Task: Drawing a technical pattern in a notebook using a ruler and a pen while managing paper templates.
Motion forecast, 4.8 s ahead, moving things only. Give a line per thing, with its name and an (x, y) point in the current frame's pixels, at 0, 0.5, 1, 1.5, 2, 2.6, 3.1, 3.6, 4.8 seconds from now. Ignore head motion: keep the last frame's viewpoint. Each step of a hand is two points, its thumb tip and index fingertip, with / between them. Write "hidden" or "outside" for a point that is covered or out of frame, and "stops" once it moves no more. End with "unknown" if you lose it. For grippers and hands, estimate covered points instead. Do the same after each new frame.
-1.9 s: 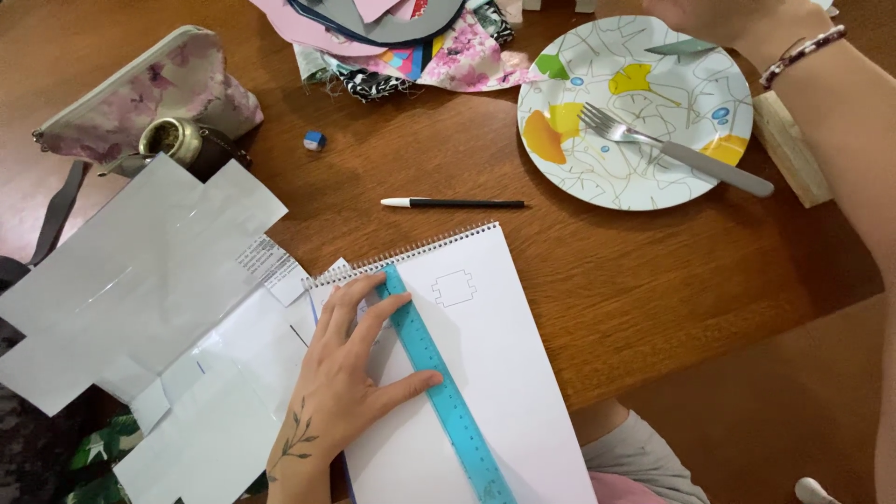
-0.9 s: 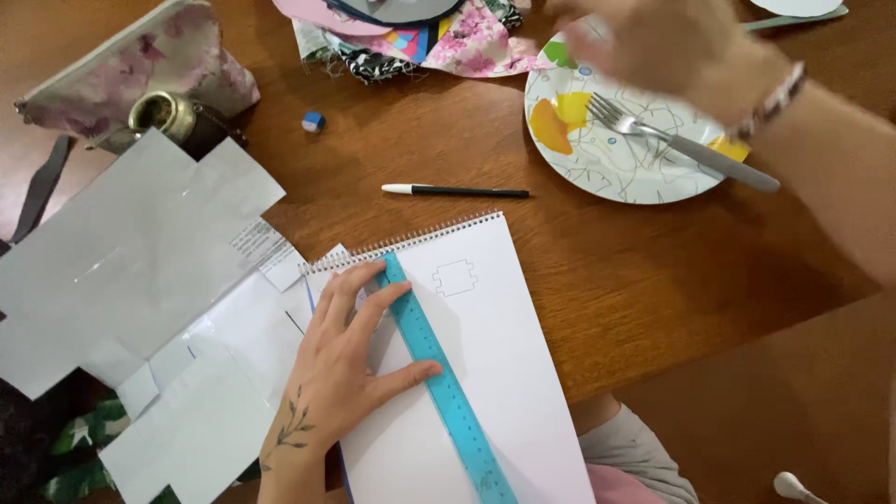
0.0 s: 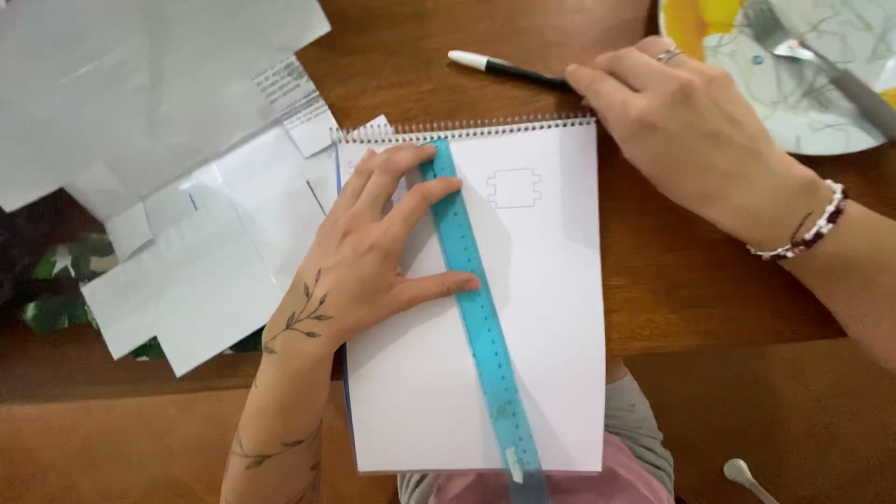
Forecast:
black pen with white cap: (525, 74) (663, 144) (544, 299) (534, 292) (538, 278) (562, 272) (579, 259) hidden hidden
turquoise plastic ruler: (483, 322) (483, 322) (483, 322) (485, 326) (512, 325) (547, 219) (526, 208) hidden (479, 306)
white paper box template: (168, 154) (168, 154) (168, 154) (168, 154) (206, 162) (178, 160) (127, 187) (445, 160) (435, 168)
left hand: (477, 282)/(456, 188) (486, 294)/(473, 209) (455, 349)/(432, 294) (336, 348)/(319, 340) (287, 300)/(280, 282) (263, 278)/(212, 242) (48, 326)/(37, 283) (516, 367)/(486, 301) (474, 387)/(442, 323)
right hand: (621, 96)/(577, 68) (619, 99)/(612, 106) (535, 281)/(442, 319) (511, 310)/(466, 317) (477, 284)/(474, 263) (561, 230)/(520, 216) (577, 204)/(529, 188) unknown

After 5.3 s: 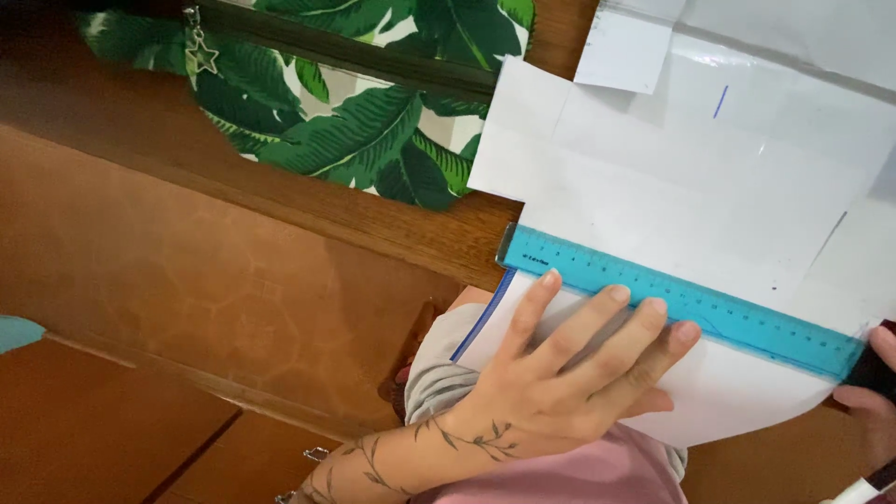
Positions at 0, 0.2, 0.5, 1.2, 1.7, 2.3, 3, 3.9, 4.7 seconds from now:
turquoise plastic ruler: (728, 319) (732, 316) (779, 323) (743, 319) (824, 376) (839, 293) (817, 283) (757, 242) (834, 254)
white paper box template: (756, 77) (756, 77) (756, 77) (756, 77) (830, 163) (678, 73) (706, 77) (625, 42) (760, 45)
spiral notebook: (707, 364) (707, 364) (707, 364) (707, 364) (707, 364) (722, 386) (697, 378) (759, 395) (789, 419)
left hand: (679, 415)/(687, 325) (681, 413)/(687, 319) (712, 404)/(700, 318) (727, 400)/(699, 323) (765, 436)/(841, 357) (763, 403)/(876, 272) (728, 281)/(817, 280) (712, 268)/(798, 256) (781, 422)/(842, 278)

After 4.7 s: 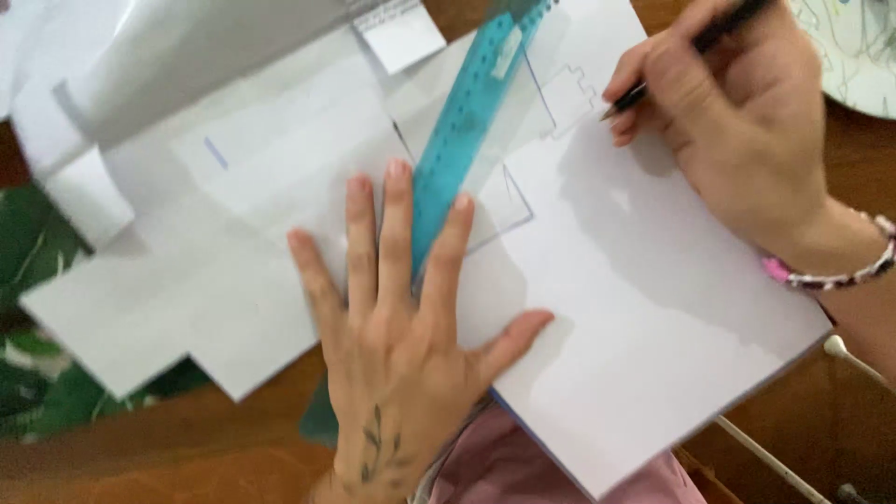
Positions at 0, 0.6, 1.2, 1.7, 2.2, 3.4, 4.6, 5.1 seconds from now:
black pen with white cap: (714, 35) (723, 78) (709, 84) (705, 82) (703, 88) (820, 18) (811, 318) (830, 310)
turquoise plastic ruler: (437, 182) (447, 161) (447, 166) (446, 164) (447, 162) (451, 222) (626, 346) (669, 159)
white paper box template: (231, 119) (249, 62) (255, 62) (255, 60) (255, 58) (274, 145) (413, 207) (413, 207)
left hand: (555, 313)/(460, 191) (549, 281)/(469, 181) (550, 281)/(469, 182) (549, 282)/(468, 180) (548, 279)/(469, 180) (548, 299)/(487, 221) (638, 397)/(650, 374) (697, 389)/(711, 374)
right hand: (653, 59)/(660, 62) (604, 113)/(612, 106) (595, 117)/(607, 110) (603, 115)/(610, 106) (603, 112)/(611, 108) (670, 66)/(716, 56) (690, 263)/(648, 255) (713, 241)/(672, 155)

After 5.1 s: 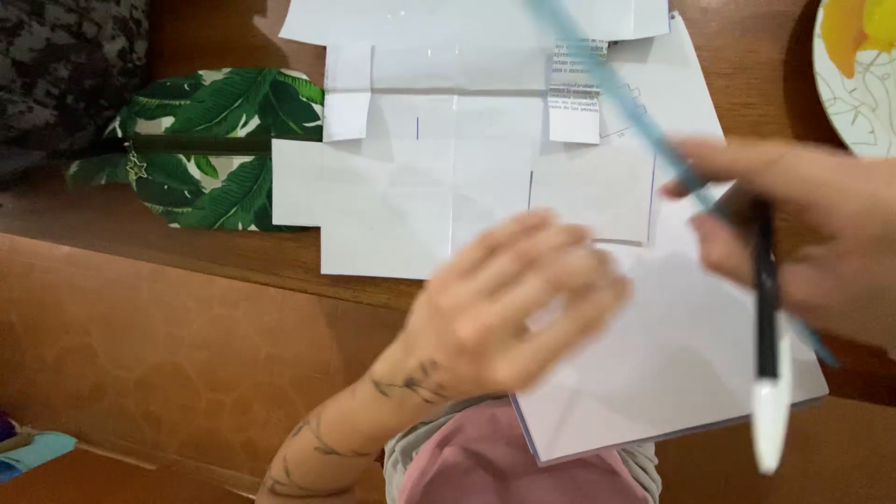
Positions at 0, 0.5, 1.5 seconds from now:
black pen with white cap: (766, 308) (779, 247) (771, 254)
turquoise plastic ruler: (665, 154) (712, 128) (709, 130)
left hand: (614, 298)/(624, 281) (542, 287)/(537, 217) (589, 288)/(559, 161)
right hand: (688, 233)/(667, 150) (704, 181)/(711, 84) (700, 174)/(690, 99)

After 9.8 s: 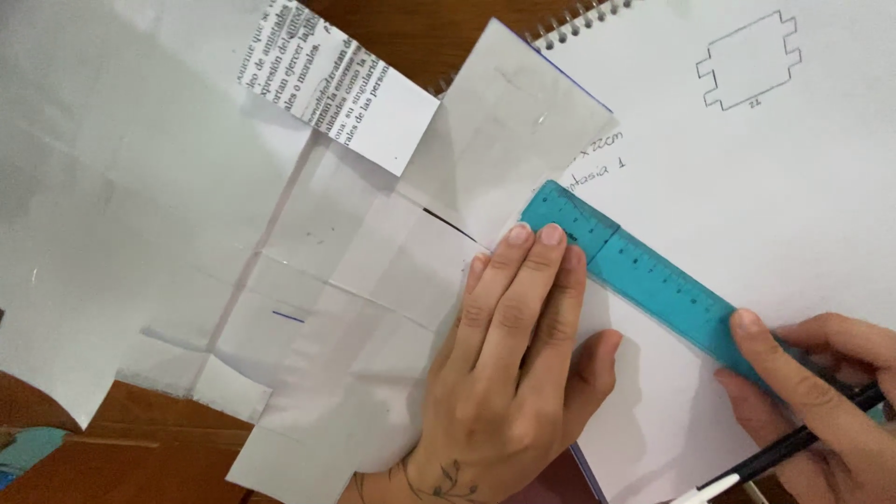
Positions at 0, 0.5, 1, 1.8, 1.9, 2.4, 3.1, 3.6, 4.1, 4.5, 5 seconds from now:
black pen with white cap: (798, 441) (803, 439) outside outside outside outside outside outside outside (886, 361) (866, 247)
turquoise plastic ruler: (707, 325) (706, 316) (763, 334) (755, 311) (755, 313) (755, 313) (751, 307) (750, 309) (750, 314) (754, 340) (764, 228)
white paper box template: (259, 252) (274, 247) (291, 255) (306, 222) (305, 223) (306, 226) (310, 225) (311, 228) (304, 232) (272, 260) (205, 317)
left hand: (611, 334)/(576, 251) (624, 330)/(581, 253) (631, 329)/(591, 255) (625, 308)/(594, 252) (624, 308)/(596, 253) (624, 308)/(599, 253) (625, 308)/(599, 253) (625, 306)/(597, 253) (631, 311)/(604, 254) (646, 330)/(611, 246) (555, 428)/(562, 376)
right hand: (741, 379)/(747, 312) (739, 380)/(744, 308) outside (826, 78)/(861, 56) (823, 82)/(859, 58) (816, 84)/(846, 61) (819, 92)/(839, 77) (812, 94)/(839, 71) (818, 86)/(851, 66) (744, 344)/(717, 245) (753, 275)/(671, 178)

